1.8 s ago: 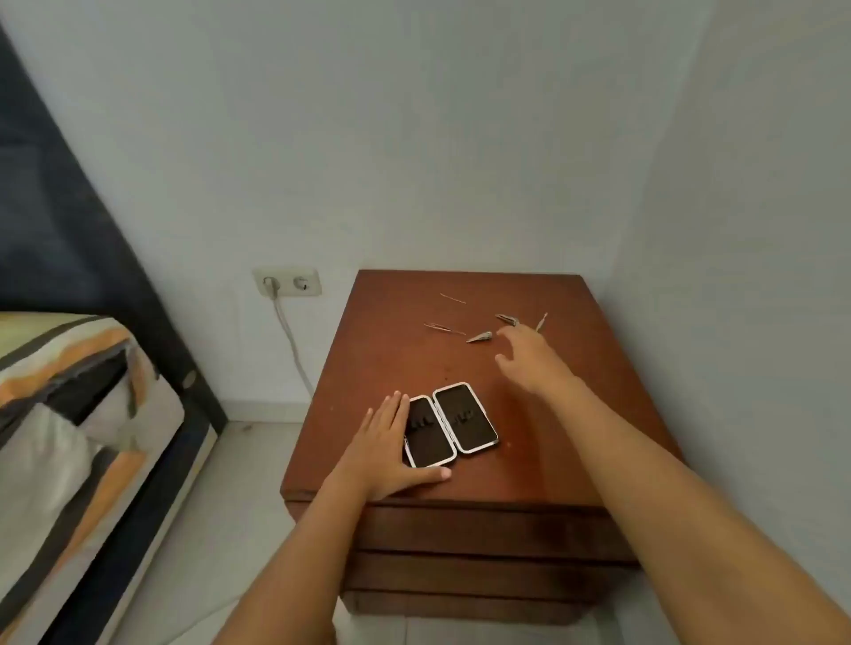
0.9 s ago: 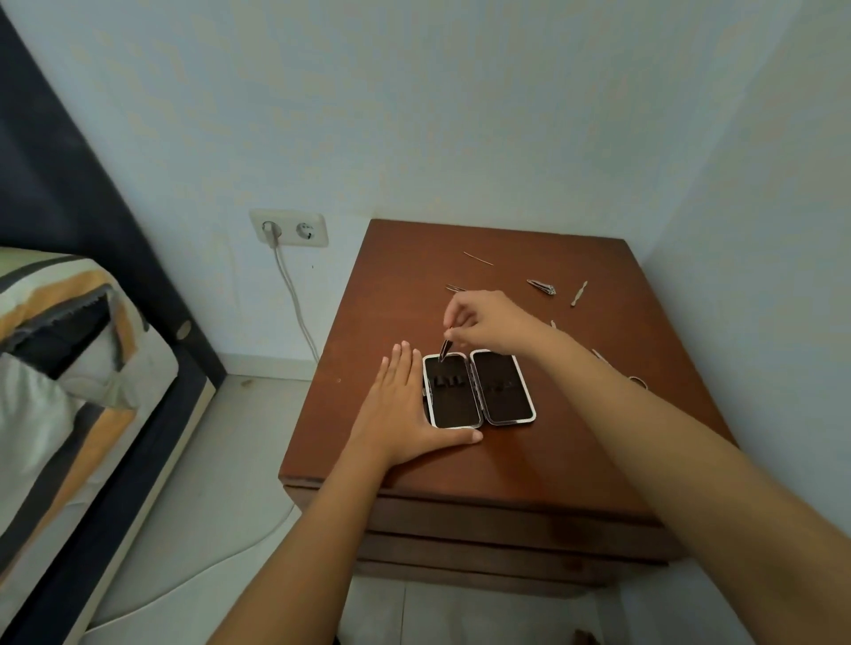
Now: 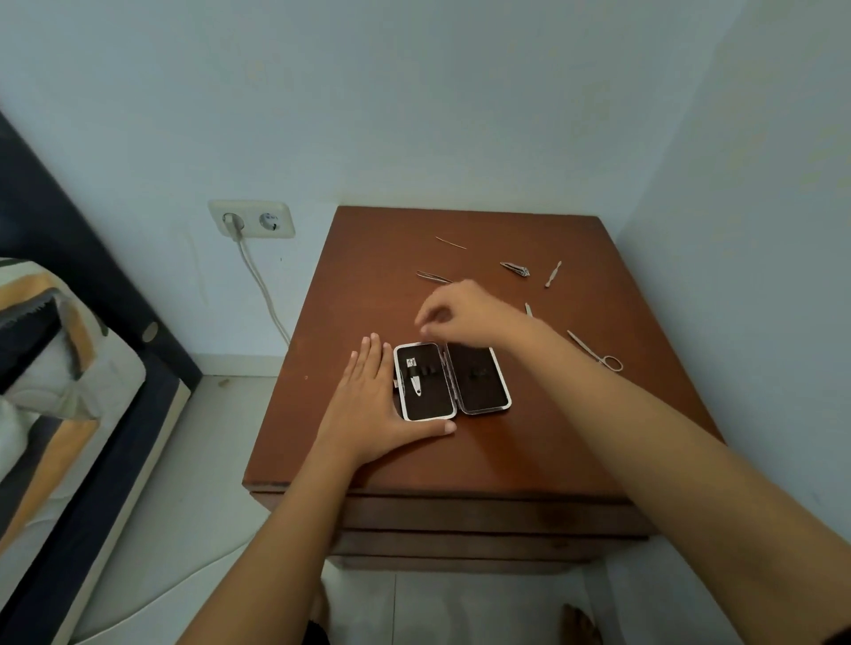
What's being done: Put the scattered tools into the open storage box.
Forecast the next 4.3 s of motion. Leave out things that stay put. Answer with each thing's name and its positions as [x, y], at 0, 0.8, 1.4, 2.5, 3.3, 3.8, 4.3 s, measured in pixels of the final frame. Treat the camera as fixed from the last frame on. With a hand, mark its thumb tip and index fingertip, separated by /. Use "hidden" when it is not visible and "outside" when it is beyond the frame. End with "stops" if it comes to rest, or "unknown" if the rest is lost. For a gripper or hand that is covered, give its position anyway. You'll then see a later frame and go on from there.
slanted silver nail clipper: [516, 269] [453, 292] [428, 352] [432, 366] stops
metal tweezers: [436, 278] [436, 278] [436, 278] [437, 287] [470, 383] [477, 388] [475, 381]
right hand: [427, 330]/[418, 331] [468, 282]/[454, 288] [425, 340]/[419, 351] [454, 291]/[444, 288] [488, 405]/[471, 386] [494, 398]/[479, 387] [478, 406]/[479, 378]

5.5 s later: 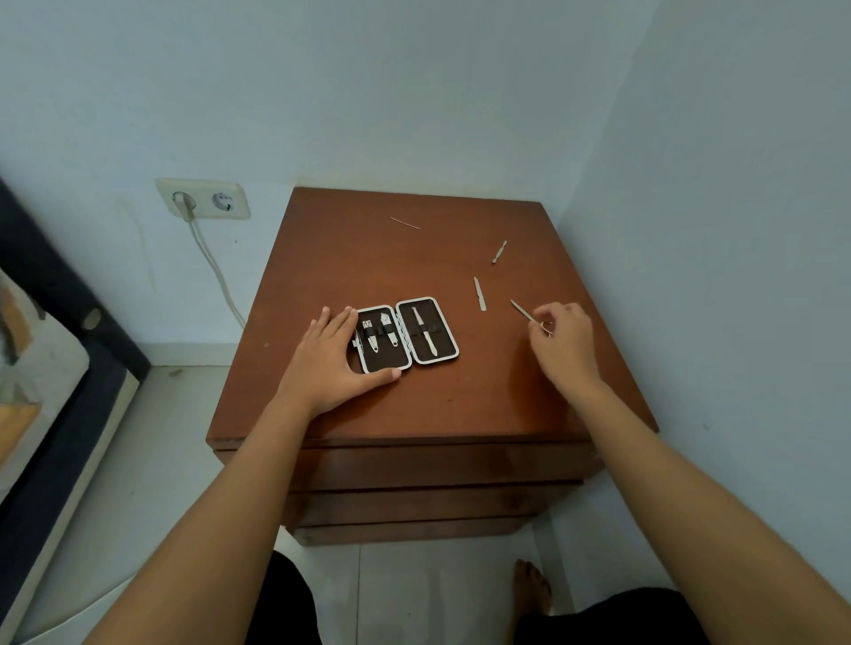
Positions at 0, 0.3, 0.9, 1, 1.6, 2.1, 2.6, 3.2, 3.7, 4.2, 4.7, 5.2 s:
small metal scissors: [535, 319] [529, 321] [396, 355] [396, 355] [386, 351] stops
flat pointed nail file: [480, 294] [480, 294] [480, 294] [480, 294] [480, 294] [480, 294] [477, 290] [443, 333] [426, 347] [422, 353] [417, 339] [413, 333]
right hand: [535, 326]/[532, 319] [541, 328]/[540, 335] [404, 358]/[414, 369] [407, 356]/[417, 366] [400, 372]/[389, 365] [399, 366]/[387, 359] [479, 299]/[492, 302] [456, 342]/[454, 342] [439, 351]/[432, 350] [430, 367]/[428, 357] [417, 362]/[419, 342] [423, 353]/[423, 335]

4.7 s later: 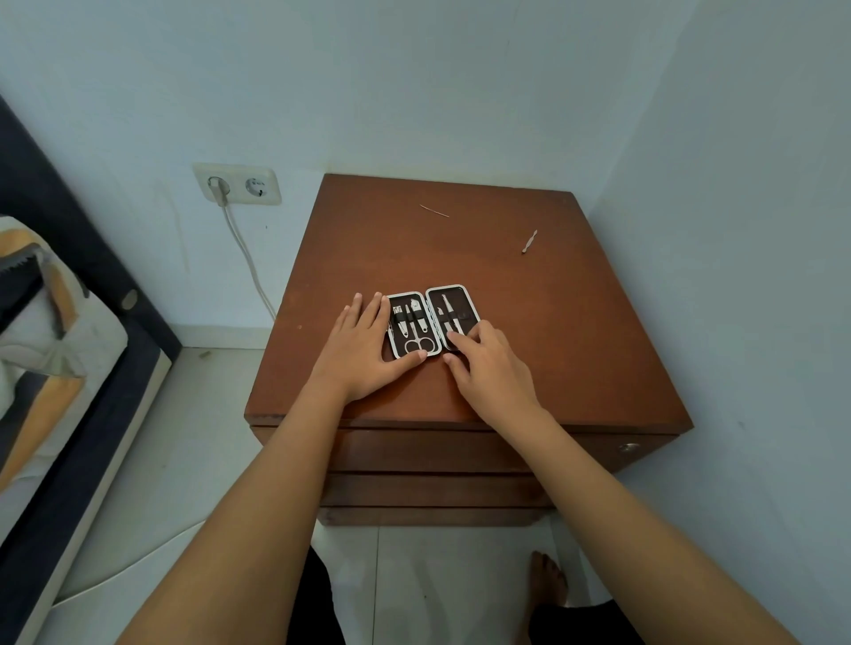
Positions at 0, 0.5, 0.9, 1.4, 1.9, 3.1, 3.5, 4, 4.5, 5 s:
slim metal cuticle knife: [529, 242] [529, 242] [529, 238] [502, 277] [499, 307] [475, 331] [475, 330] [471, 320] [468, 312] [469, 312]
right hand: [447, 348]/[449, 328] [454, 339]/[454, 322] [501, 271]/[524, 247] [503, 310]/[499, 293] [503, 323]/[512, 324] [491, 336]/[485, 343] [490, 337]/[484, 343] [485, 327]/[481, 334] [467, 345]/[478, 319] [464, 269]/[475, 248]

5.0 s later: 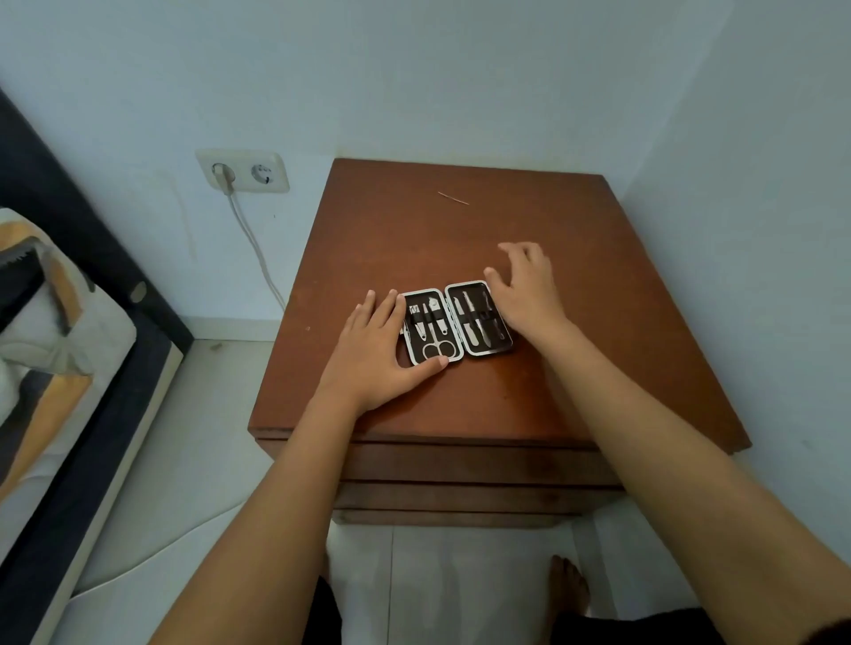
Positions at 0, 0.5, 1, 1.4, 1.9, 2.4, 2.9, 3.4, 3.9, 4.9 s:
thin metal ear pick: [453, 198] [447, 195] [453, 197] [447, 196] [495, 247] [536, 306] [496, 322] [495, 326] [491, 329] [484, 311]
right hand: [489, 264]/[500, 240] [439, 223]/[454, 201] [462, 243]/[472, 217] [445, 223]/[458, 199] [502, 274]/[509, 248] [544, 308]/[545, 310] [507, 324]/[505, 332] [505, 331]/[500, 335] [502, 339]/[496, 343] [489, 344]/[492, 324]

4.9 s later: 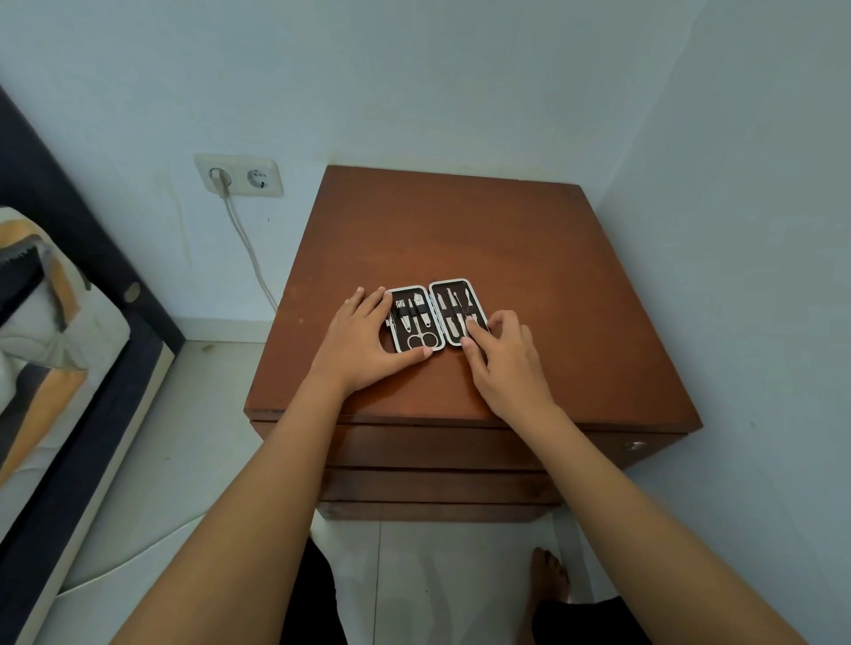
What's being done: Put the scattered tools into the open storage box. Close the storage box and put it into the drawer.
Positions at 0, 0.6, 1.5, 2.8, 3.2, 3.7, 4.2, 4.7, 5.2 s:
checkered manicure case: [437, 317] [456, 327] [465, 339] [471, 350] [471, 350] [471, 350] [455, 339] [453, 386] [439, 514]
wooden drawer with lock: [465, 450] [465, 450] [465, 450] [465, 450] [464, 565] [474, 622] stops
left hand: [432, 348]/[389, 287] [441, 373]/[409, 314] [446, 349]/[417, 320] [236, 515]/[227, 493] outside [357, 479]/[320, 431] [397, 353]/[361, 299] [395, 359]/[363, 313] [396, 358]/[364, 312]
right hand: [468, 335]/[471, 318] [523, 311]/[515, 309] [492, 351]/[488, 348] [721, 526]/[716, 514] outside [696, 539]/[698, 505] [437, 360]/[446, 308] [428, 405]/[443, 347] [421, 546]/[423, 475]

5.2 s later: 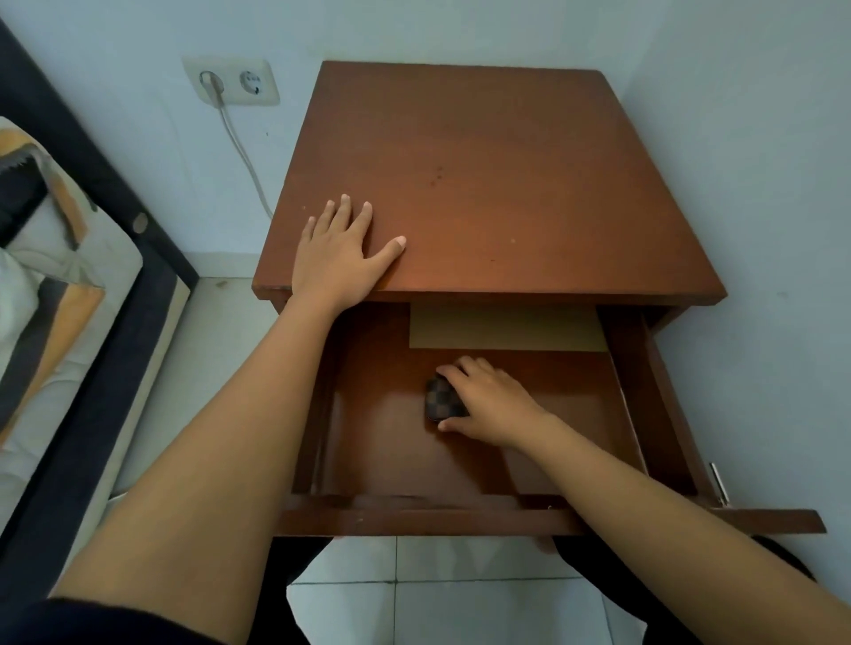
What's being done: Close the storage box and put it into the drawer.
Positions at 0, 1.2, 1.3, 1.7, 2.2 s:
checkered manicure case: [452, 396] [486, 439] [486, 439] [486, 439] hidden
wooden drawer with lock: [492, 485] [493, 464] [492, 449] [484, 379] [480, 341]
left hand: [403, 237]/[368, 196] [430, 506]/[427, 454] [433, 482]/[428, 434] [431, 375]/[427, 340] [426, 331]/[416, 285]
right hand: [435, 423]/[435, 363] [509, 508]/[501, 464] [507, 485]/[501, 442] [498, 383]/[496, 352] [505, 336]/[493, 296]

